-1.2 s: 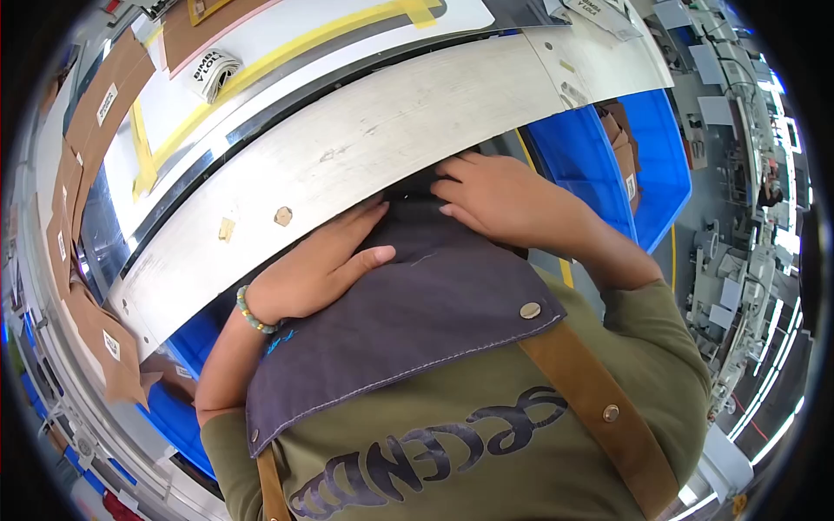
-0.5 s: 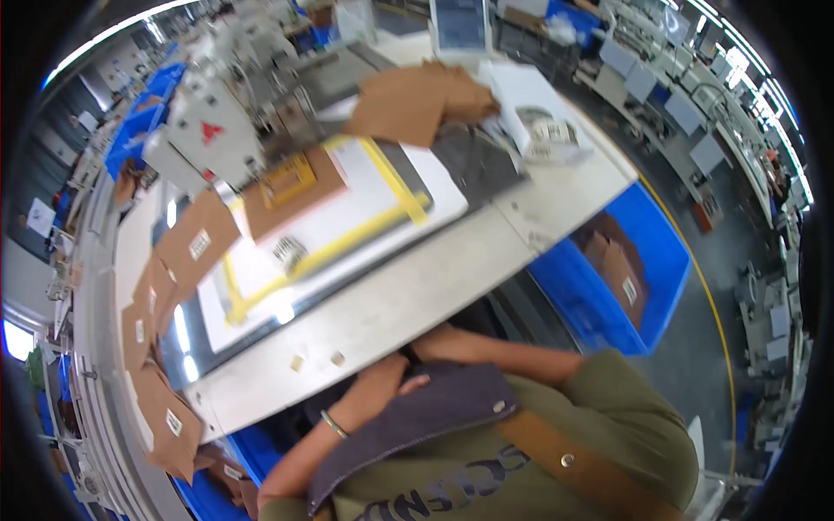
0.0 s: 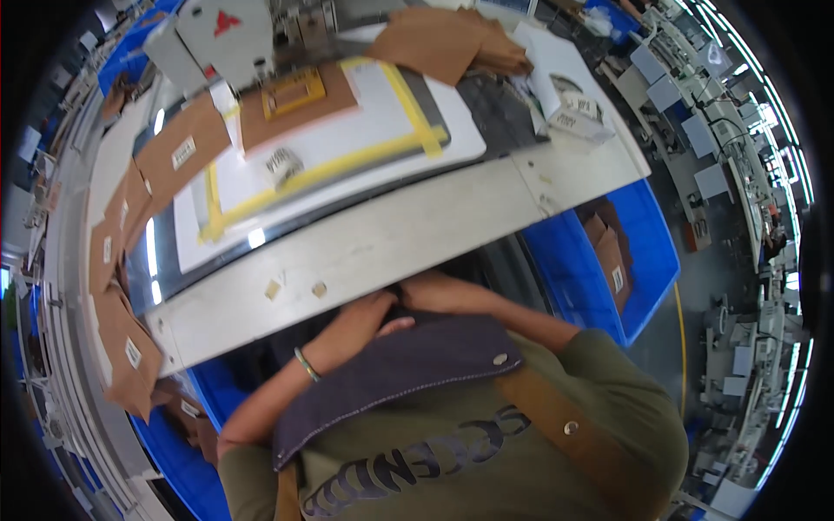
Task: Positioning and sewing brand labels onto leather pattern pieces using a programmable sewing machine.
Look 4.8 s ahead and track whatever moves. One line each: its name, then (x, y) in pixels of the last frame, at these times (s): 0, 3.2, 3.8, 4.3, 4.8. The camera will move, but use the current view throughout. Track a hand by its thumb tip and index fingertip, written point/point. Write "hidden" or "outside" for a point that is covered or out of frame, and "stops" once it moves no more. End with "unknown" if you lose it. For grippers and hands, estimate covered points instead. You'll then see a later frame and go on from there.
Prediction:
right hand: (387, 300)/(377, 270) (442, 287)/(434, 269) (428, 288)/(421, 272) (442, 287)/(439, 276) (441, 288)/(438, 274)

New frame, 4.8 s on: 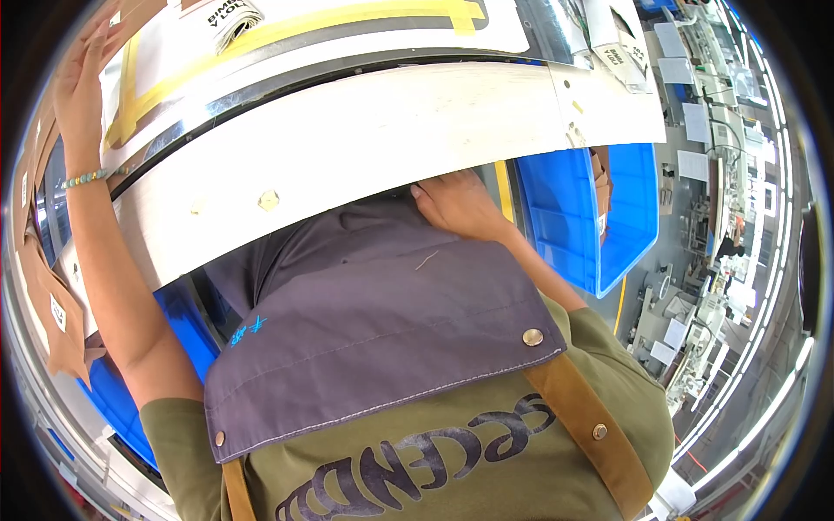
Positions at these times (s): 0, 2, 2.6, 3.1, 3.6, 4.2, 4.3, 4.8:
right hand: (416, 194)/(412, 176) (394, 209)/(384, 167) (412, 198)/(403, 182) (449, 229)/(427, 202) outside outside (297, 7)/outside (269, 39)/(254, 9)

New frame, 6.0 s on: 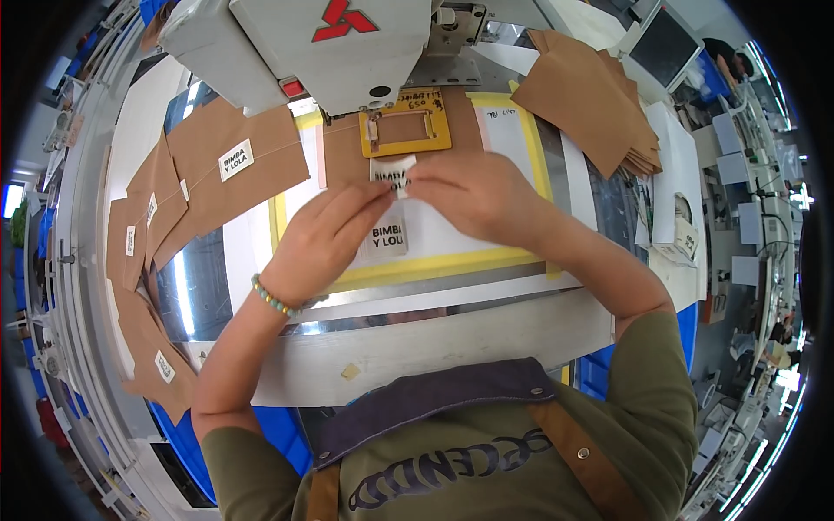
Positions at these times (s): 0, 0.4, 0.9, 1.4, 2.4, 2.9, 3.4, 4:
single white brand label: (392, 176) (397, 128) (400, 128) (401, 129) (389, 129) (392, 117) (393, 107) hidden
left hand: (365, 218)/(384, 196) (375, 178)/(386, 142) (377, 184)/(386, 138) (377, 180)/(378, 139) outside (451, 429)/(479, 388) (428, 412)/(452, 389) (445, 367)/(442, 347)
right hand: (426, 196)/(414, 187) (432, 141)/(419, 135) (435, 144)/(424, 136) (441, 146)/(427, 133) (420, 146)/(389, 137) (418, 144)/(389, 132) (405, 130)/(386, 117) (444, 316)/(423, 290)

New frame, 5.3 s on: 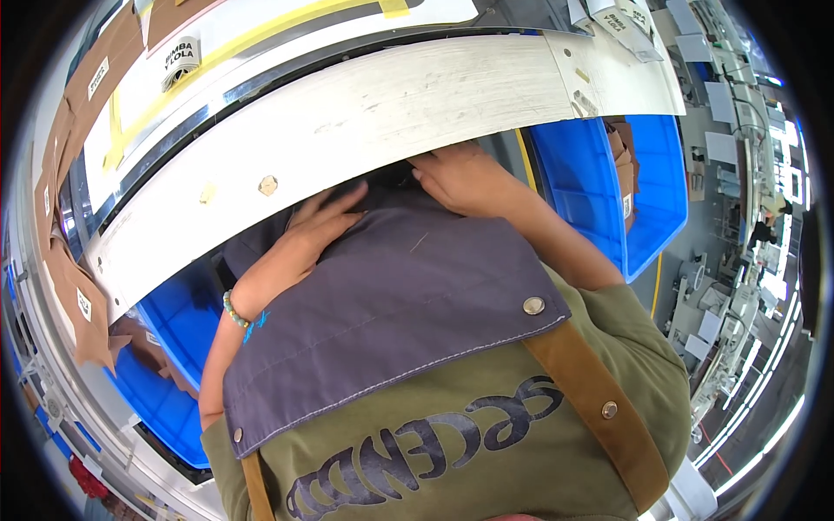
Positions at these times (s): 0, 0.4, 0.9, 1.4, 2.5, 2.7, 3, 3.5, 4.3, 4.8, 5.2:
left hand: (347, 257)/(360, 214) (357, 250)/(362, 217) (374, 252)/(372, 208) (339, 271)/(359, 223) outside outside/(286, 520) outside outside (212, 446)/(214, 457) (178, 435)/(183, 442) (169, 433)/(174, 439)
right hand: (419, 179)/(403, 155) (419, 178)/(401, 152) (436, 182)/(421, 150) (431, 184)/(415, 145) (439, 166)/(434, 158) (439, 166)/(430, 156) (439, 169)/(435, 160) (425, 166)/(427, 159) (412, 173)/(408, 164) (423, 168)/(422, 163) (405, 163)/(402, 153)

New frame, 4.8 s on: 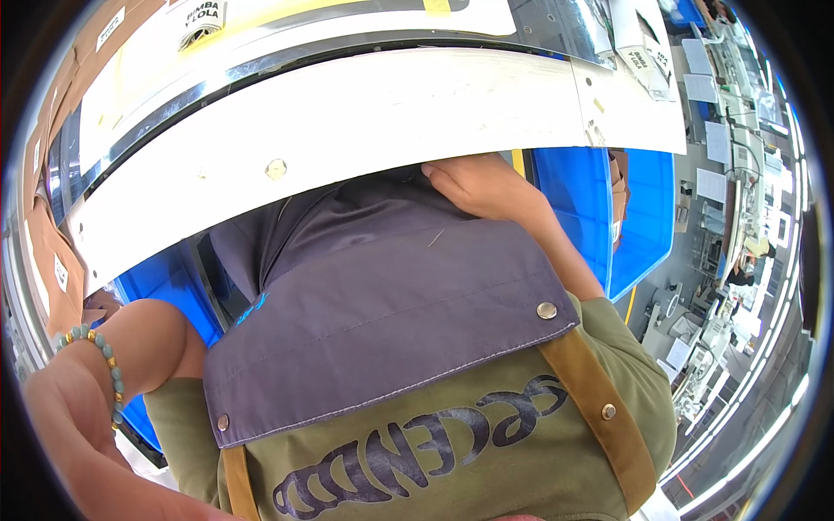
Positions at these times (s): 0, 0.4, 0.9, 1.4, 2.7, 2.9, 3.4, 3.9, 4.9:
left hand: (170, 443)/(175, 451) (160, 441)/(167, 448) (159, 468)/(170, 472) (143, 466)/(157, 464) outside outside outside outside outside
right hand: (428, 173)/(426, 167) (409, 166)/(407, 154) (410, 161)/(410, 153) (409, 159)/(407, 148) outside outside outside outside outside

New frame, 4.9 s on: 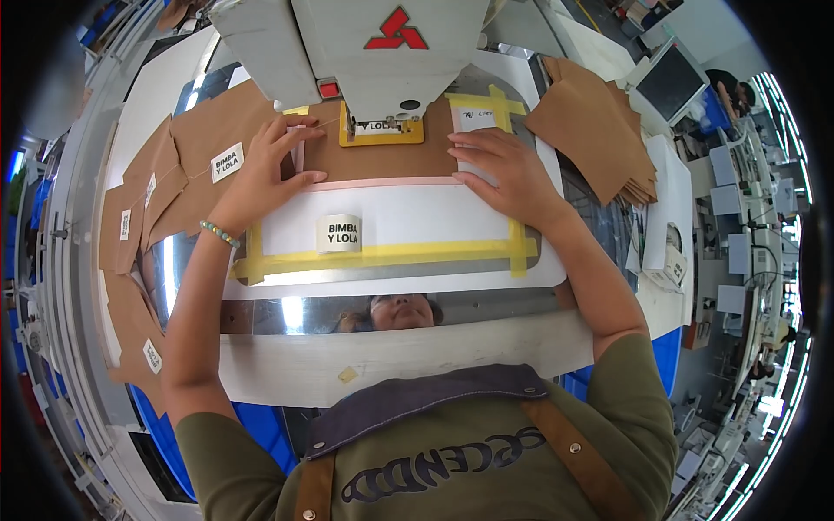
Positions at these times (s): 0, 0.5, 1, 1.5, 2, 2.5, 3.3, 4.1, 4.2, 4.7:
single white brand label: (379, 125) (379, 125) (379, 125) (293, 153) (242, 175) stops
brown leather piece: (380, 143) (380, 143) (410, 159) (291, 154) (254, 175) (247, 172) stops
brown leather piece with label: (227, 162) (227, 162) (227, 162) (204, 181) (180, 187) (142, 222) (156, 250) stops
brown leather piece with label: (152, 186) (152, 186) (152, 186) (152, 186) (125, 229) (130, 256) (148, 320) stops
brown leather piece: (586, 130) (586, 130) (586, 130) (586, 130) (586, 130) (578, 118) (552, 130) (416, 154) (407, 160) (414, 156)
left hand: (318, 176)/(320, 133) (345, 187)/(349, 142) (353, 187)/(351, 153) (250, 192)/(246, 187) (164, 191)/(159, 168) (140, 231)/(125, 227) (483, 185)/(509, 154) (332, 205)/(348, 182) (331, 205)/(347, 176) (343, 201)/(366, 164)
right hand: (463, 179)/(456, 156) (481, 203)/(478, 181) (500, 218)/(495, 194) (528, 230)/(525, 208) (590, 181)/(587, 166) (561, 150)/(560, 134) (544, 181)/(539, 173) (491, 215)/(486, 174) (493, 223)/(489, 180) (483, 236)/(474, 187)

